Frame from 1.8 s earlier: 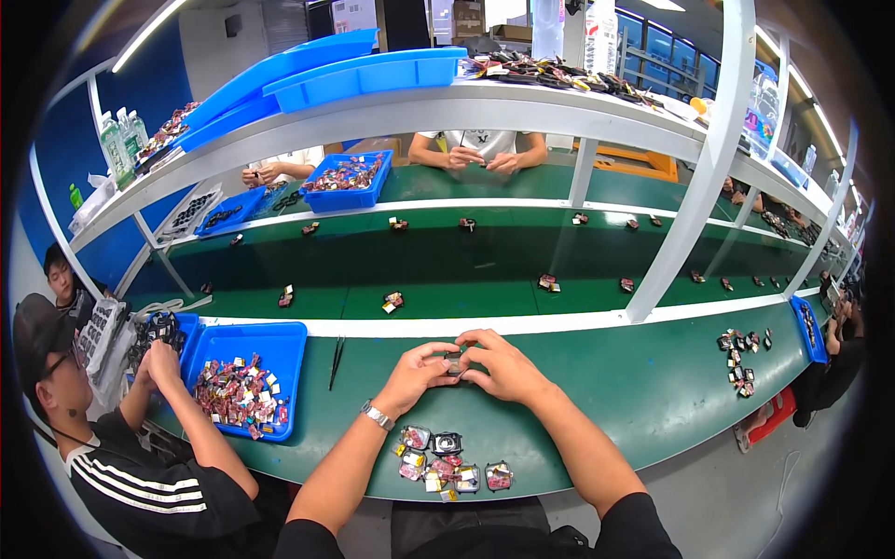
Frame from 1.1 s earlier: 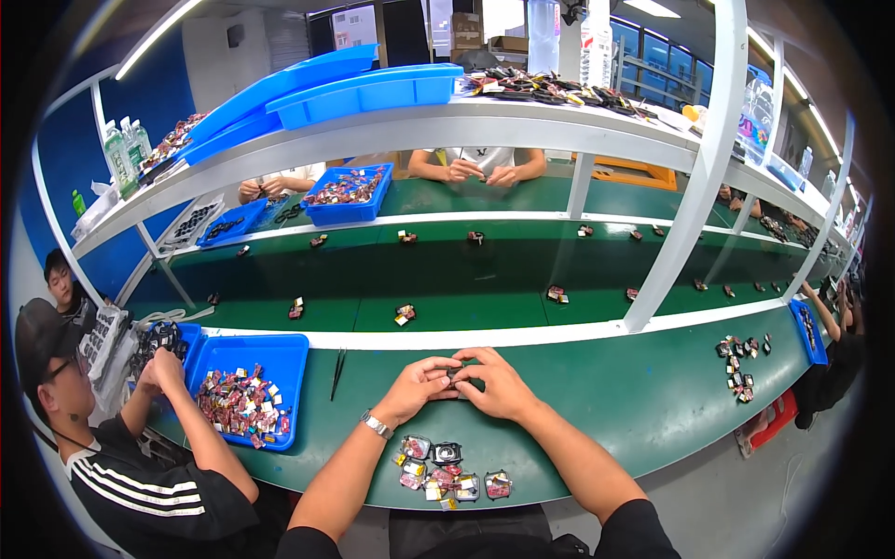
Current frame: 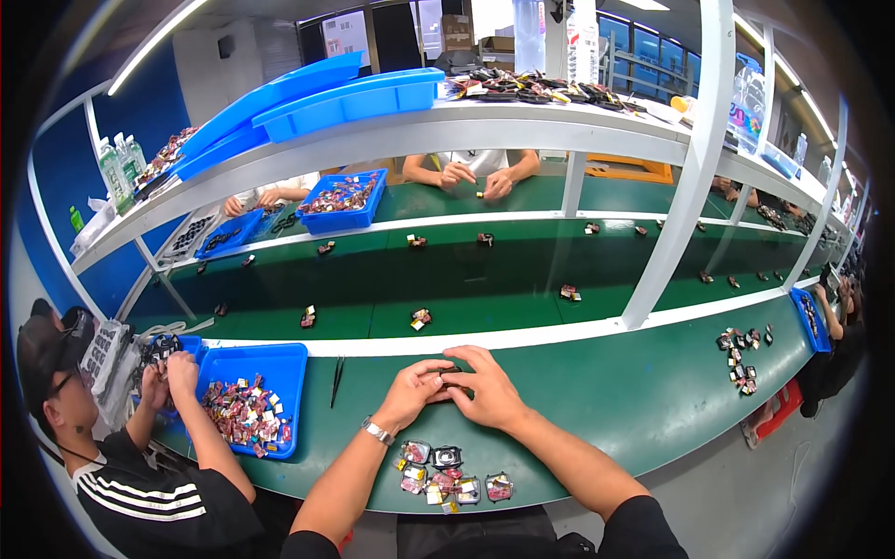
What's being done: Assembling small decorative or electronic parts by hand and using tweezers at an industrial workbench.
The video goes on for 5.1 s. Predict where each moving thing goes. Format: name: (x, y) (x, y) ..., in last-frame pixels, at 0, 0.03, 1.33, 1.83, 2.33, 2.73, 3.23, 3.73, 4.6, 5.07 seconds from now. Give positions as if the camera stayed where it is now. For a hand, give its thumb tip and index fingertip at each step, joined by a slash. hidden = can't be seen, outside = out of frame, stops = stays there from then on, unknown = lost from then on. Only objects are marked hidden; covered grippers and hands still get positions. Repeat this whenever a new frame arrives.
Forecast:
small black housing with red circuit board: (449, 377) (451, 376) (468, 367) (448, 370) (447, 378) (464, 372) (510, 290) (573, 296) stops
small black housing with red circuit board: (420, 319) (420, 319) (420, 319) (420, 319) (420, 319) (420, 319) (420, 319) (480, 321) (452, 376) (450, 375)
right hand: (455, 387)/(447, 376) (456, 386)/(448, 375) (454, 382)/(450, 371) (455, 380)/(452, 370) (453, 377)/(453, 364) (454, 373)/(454, 362) (519, 294)/(532, 284) (477, 335)/(488, 309) (461, 379)/(461, 369) (464, 385)/(459, 373)

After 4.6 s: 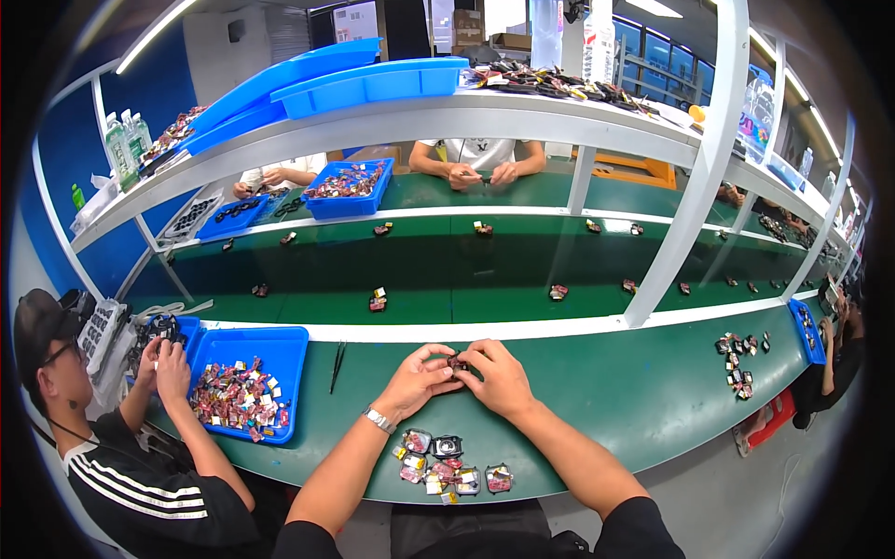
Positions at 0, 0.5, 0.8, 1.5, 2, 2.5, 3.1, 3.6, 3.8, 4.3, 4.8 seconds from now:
right hand: (465, 368)/(465, 358) (467, 374)/(463, 362) (467, 376)/(467, 366) (466, 378)/(464, 372) (463, 383)/(462, 376) (458, 379)/(456, 371) (456, 377)/(452, 366) (457, 374)/(454, 360) stops

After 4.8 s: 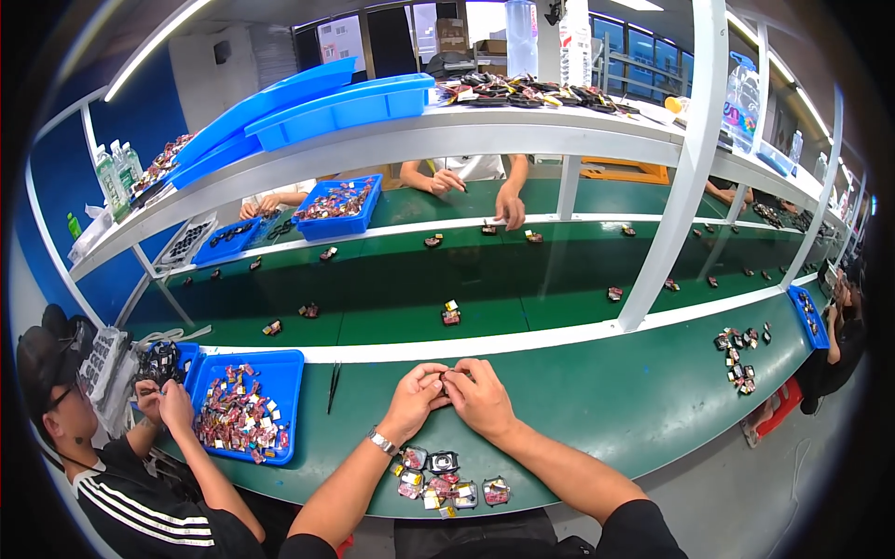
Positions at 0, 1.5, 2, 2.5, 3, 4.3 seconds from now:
small black housing with red circuit board: (445, 382) (520, 298) (562, 314) stops
small black housing with red circuit board: (450, 314) (450, 314) (483, 330) (599, 502) (445, 438) (433, 386)
left hand: (440, 381)/(445, 370) (433, 375)/(435, 363) (431, 369)/(436, 364) (423, 395)/(427, 388) (435, 374)/(449, 367) (442, 388)/(449, 367)
right hand: (451, 385)/(450, 376) (532, 292)/(538, 287) (486, 319)/(504, 304) (530, 412)/(538, 385) (460, 398)/(446, 360) (455, 390)/(452, 383)

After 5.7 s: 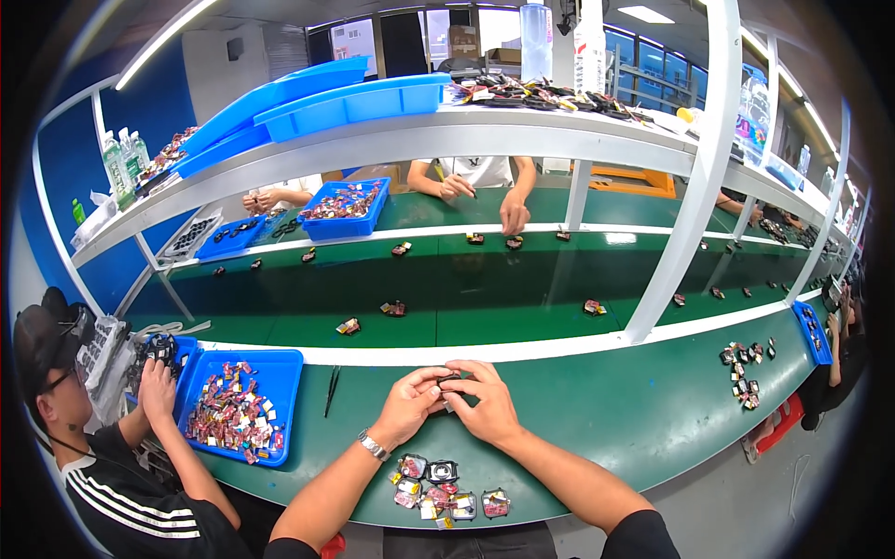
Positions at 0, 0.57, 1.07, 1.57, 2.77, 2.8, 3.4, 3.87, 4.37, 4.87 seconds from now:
small black housing with red circuit board: (447, 387) (437, 384) (446, 385) (453, 390) (436, 385) (432, 384) (476, 347) (510, 317) stops
small black housing with red circuit board: (393, 309) (393, 309) (393, 309) (393, 309) (393, 309) (393, 309) (393, 309) (448, 314) (437, 417) (441, 401)
right hand: (449, 397)/(444, 384) (451, 390)/(449, 379) (447, 387)/(446, 377) (452, 383)/(452, 376) (445, 392)/(444, 377) (444, 393)/(443, 376) (490, 314)/(499, 286) (457, 326)/(469, 299) (467, 412)/(453, 376) (461, 405)/(456, 393)

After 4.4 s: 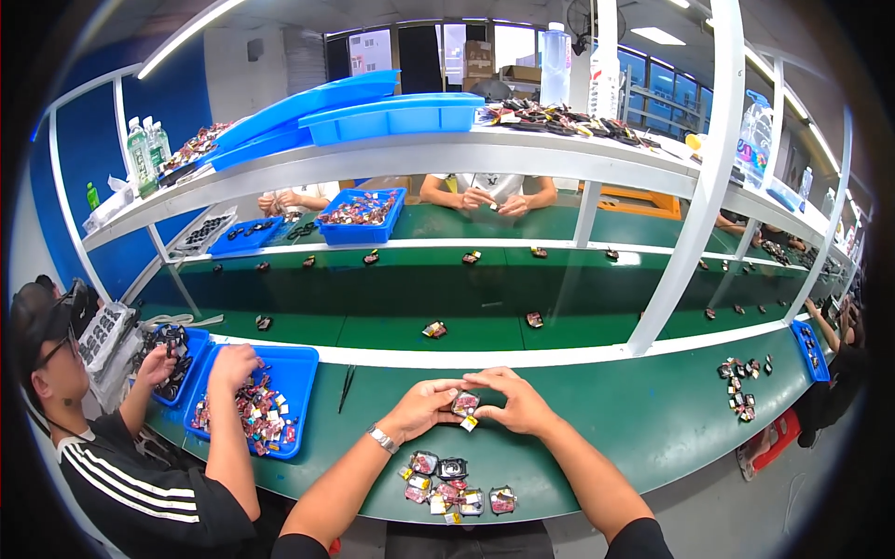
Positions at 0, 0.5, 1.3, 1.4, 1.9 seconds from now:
small black housing with red circuit board: (466, 405) (469, 388) stops
right hand: (479, 415)/(467, 380) (473, 408)/(469, 397) (470, 406)/(467, 399) (468, 406)/(465, 399) (466, 407)/(460, 397)

